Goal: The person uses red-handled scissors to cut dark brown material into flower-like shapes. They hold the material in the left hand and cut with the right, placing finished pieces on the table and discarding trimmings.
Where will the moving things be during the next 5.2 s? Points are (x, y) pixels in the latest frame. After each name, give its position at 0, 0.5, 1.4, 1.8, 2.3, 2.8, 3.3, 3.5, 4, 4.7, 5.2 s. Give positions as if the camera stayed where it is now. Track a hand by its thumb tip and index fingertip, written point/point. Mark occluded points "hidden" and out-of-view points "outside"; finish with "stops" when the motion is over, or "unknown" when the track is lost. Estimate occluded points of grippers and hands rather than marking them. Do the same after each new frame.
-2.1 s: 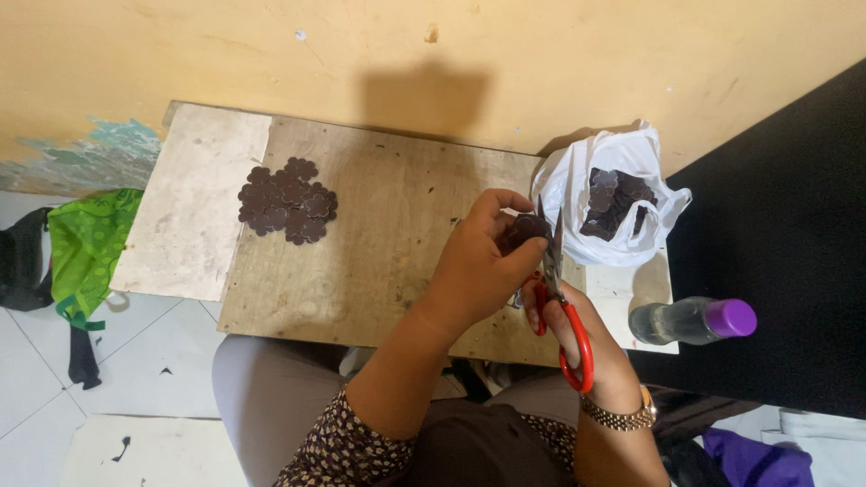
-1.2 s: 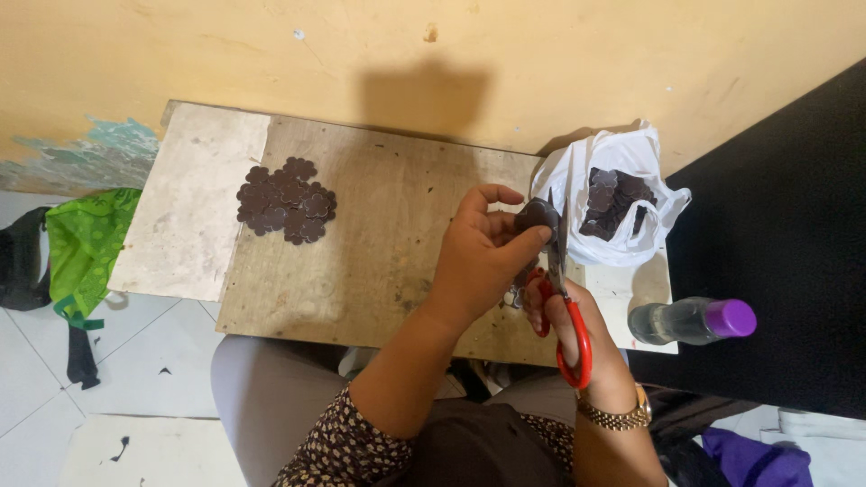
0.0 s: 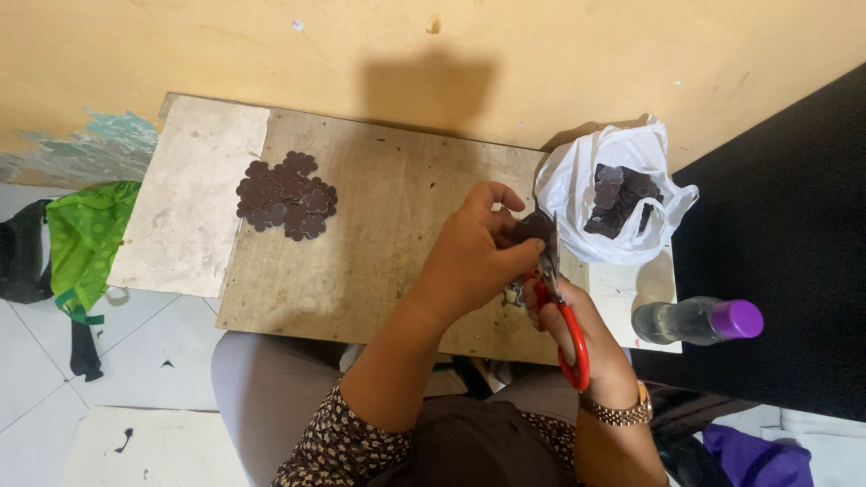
red-handled scissors: (553, 288) (553, 289) (562, 291) (566, 293) (567, 288) (557, 283) (559, 280) (565, 283) (571, 285) (563, 277) (561, 277)
dark brown flower cutout: (534, 231) (532, 232) (547, 239) (551, 241) (549, 237) (539, 230) (542, 229) (549, 236) (556, 236) (547, 227) (540, 223)
left hand: (534, 247)/(514, 210) (532, 248)/(513, 215) (547, 247)/(539, 240) (556, 254)/(552, 248) (552, 245)/(551, 243) (541, 240)/(538, 240) (547, 239)/(544, 240) (553, 244)/(551, 247) (558, 242)/(553, 243) (552, 231)/(549, 232) (544, 224)/(547, 229)
right hand: (540, 310)/(531, 312) (543, 305)/(535, 317) (552, 309)/(522, 301) (568, 311)/(524, 308) (568, 308)/(530, 306) (560, 299)/(523, 298) (559, 295)/(531, 299) (566, 294)/(530, 299) (563, 295)/(534, 303) (559, 278)/(536, 300) (557, 281)/(540, 304)

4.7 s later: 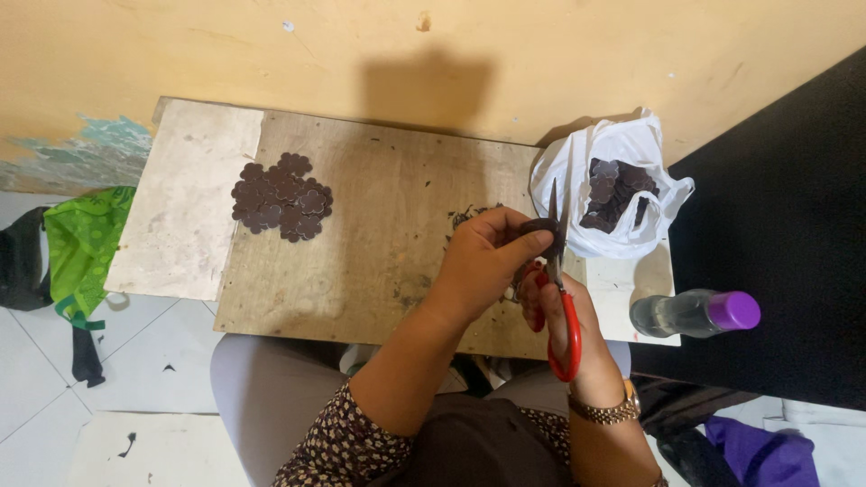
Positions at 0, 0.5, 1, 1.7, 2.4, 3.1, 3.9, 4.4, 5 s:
dark brown flower cutout: (540, 231) (533, 227) (526, 223) (523, 227) (527, 233) (529, 233) (530, 233) (540, 236) (537, 230)
left hand: (545, 236)/(542, 236) (537, 229)/(540, 233) (531, 232)/(534, 225) (527, 237)/(520, 212) (531, 245)/(517, 221) (534, 245)/(517, 223) (532, 244)/(520, 225) (544, 248)/(529, 227) (540, 241)/(525, 223)
right hand: (552, 283)/(530, 303) (550, 284)/(534, 307) (553, 276)/(534, 291) (534, 296)/(515, 298) (543, 303)/(518, 312) (547, 302)/(517, 315) (543, 299)/(526, 316) (561, 305)/(534, 320) (554, 303)/(527, 320)

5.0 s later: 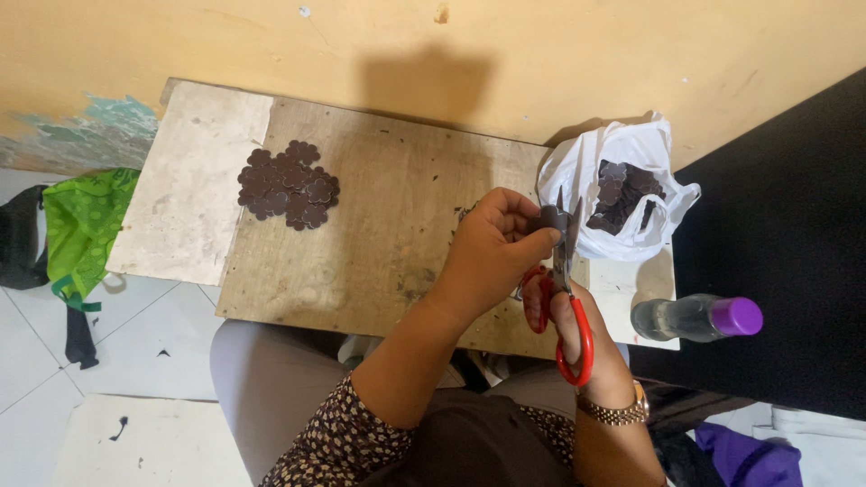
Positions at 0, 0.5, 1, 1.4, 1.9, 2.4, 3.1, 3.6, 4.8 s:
left hand: (554, 234)/(538, 216) (551, 234)/(536, 217) (541, 249)/(526, 224) (540, 246)/(526, 219) (552, 240)/(544, 246) (548, 238)/(536, 245) (553, 238)/(545, 243) (555, 238)/(546, 245) (555, 235)/(549, 229)
right hand: (567, 296)/(536, 314) (562, 298)/(542, 315) (561, 312)/(546, 324) (560, 307)/(551, 325) (569, 300)/(548, 317) (565, 298)/(546, 316) (572, 299)/(544, 308) (567, 297)/(546, 311) (549, 310)/(545, 277)

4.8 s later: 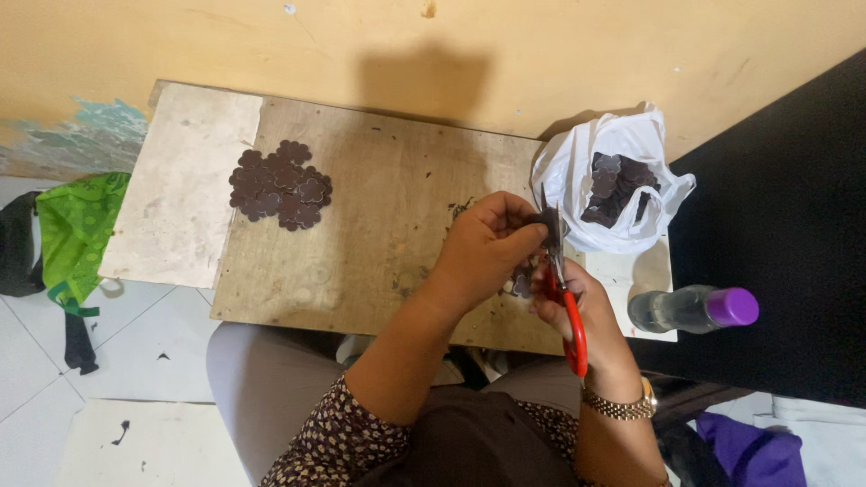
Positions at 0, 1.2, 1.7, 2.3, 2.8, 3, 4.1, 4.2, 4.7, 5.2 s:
dark brown flower cutout: (544, 223) (553, 234) (554, 238) (551, 239) (552, 237) (550, 235) (541, 238) (541, 237) (536, 232) (524, 229)
left hand: (541, 229)/(535, 223) (550, 240)/(545, 235) (551, 244)/(548, 241) (549, 243)/(546, 238) (547, 240)/(548, 235) (546, 240)/(546, 235) (541, 239)/(541, 238) (542, 239)/(542, 238) (538, 238)/(539, 235) (532, 236)/(531, 232)
right hand: (538, 304)/(534, 272) (564, 296)/(527, 278) (558, 291)/(522, 284) (557, 295)/(533, 300) (560, 295)/(541, 298) (559, 293)/(540, 298) (550, 300)/(534, 311) (548, 298)/(535, 311) (548, 298)/(534, 309) (538, 293)/(536, 310)

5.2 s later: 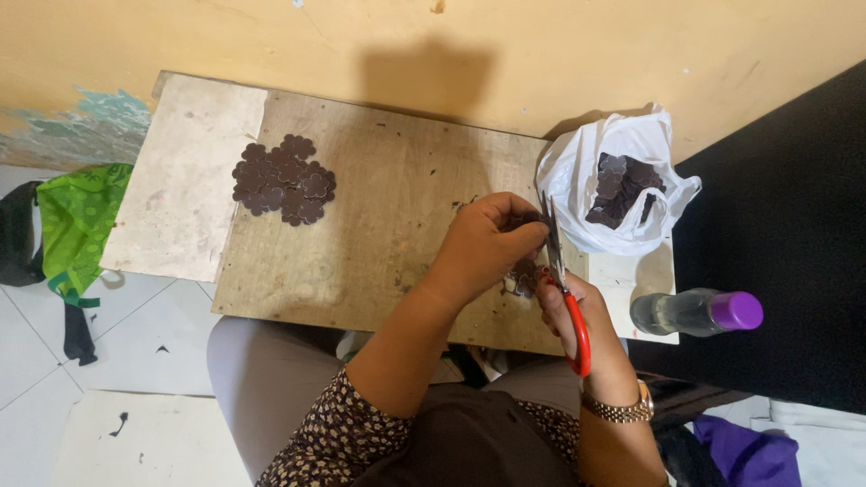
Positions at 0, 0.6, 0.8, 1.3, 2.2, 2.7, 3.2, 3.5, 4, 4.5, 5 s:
red-handled scissors: (562, 281) (562, 268) (563, 272) (567, 274) (564, 275) (543, 280) (547, 269) (571, 273) (582, 233) (558, 223) (542, 234)
dark brown flower cutout: (532, 222) (549, 199) (556, 205) (559, 206) (553, 210) (538, 212) (531, 181) (560, 194) (572, 154) (542, 143) (516, 159)
left hand: (540, 229)/(539, 225) (549, 204)/(546, 178) (552, 215)/(546, 189) (555, 215)/(548, 196) (551, 219)/(549, 190) (538, 222)/(522, 177) (535, 204)/(541, 200) (564, 213)/(567, 213) (575, 172)/(577, 177) (544, 159)/(550, 160) (519, 173)/(522, 176)
right hand: (545, 287)/(542, 305) (552, 271)/(535, 285) (557, 273)/(533, 288) (563, 276)/(544, 297) (556, 279)/(539, 296) (537, 281)/(513, 292) (529, 275)/(514, 274) (557, 281)/(535, 280) (574, 237)/(548, 248) (549, 220)/(524, 231) (534, 250)/(514, 256)

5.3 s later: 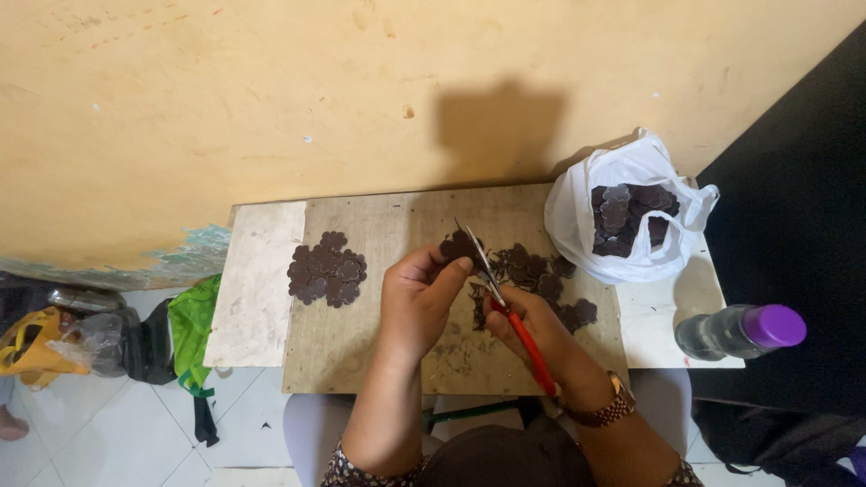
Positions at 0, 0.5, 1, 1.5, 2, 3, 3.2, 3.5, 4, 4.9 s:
red-handled scissors: (499, 300) (504, 304) (510, 314) (517, 310) (530, 302) (520, 315) (521, 312) (524, 305) (501, 296) (489, 307)
dark brown flower cutout: (460, 248) (466, 250) (474, 264) (480, 261) (496, 247) (487, 254) (489, 256) (494, 251) (485, 224) (470, 256)
left hand: (463, 262)/(468, 259) (466, 264)/(473, 263) (477, 280)/(484, 276) (480, 270)/(486, 265) (498, 256)/(502, 252) (486, 263)/(488, 257) (490, 266)/(492, 261) (494, 258)/(498, 256) (479, 234)/(482, 231) (463, 265)/(466, 265)
right hand: (485, 317)/(487, 321) (491, 318)/(496, 327) (498, 337)/(501, 340) (505, 328)/(502, 334) (514, 311)/(509, 318) (504, 336)/(496, 327) (506, 338)/(498, 321) (507, 322)/(497, 311) (499, 323)/(477, 328) (477, 323)/(465, 323)

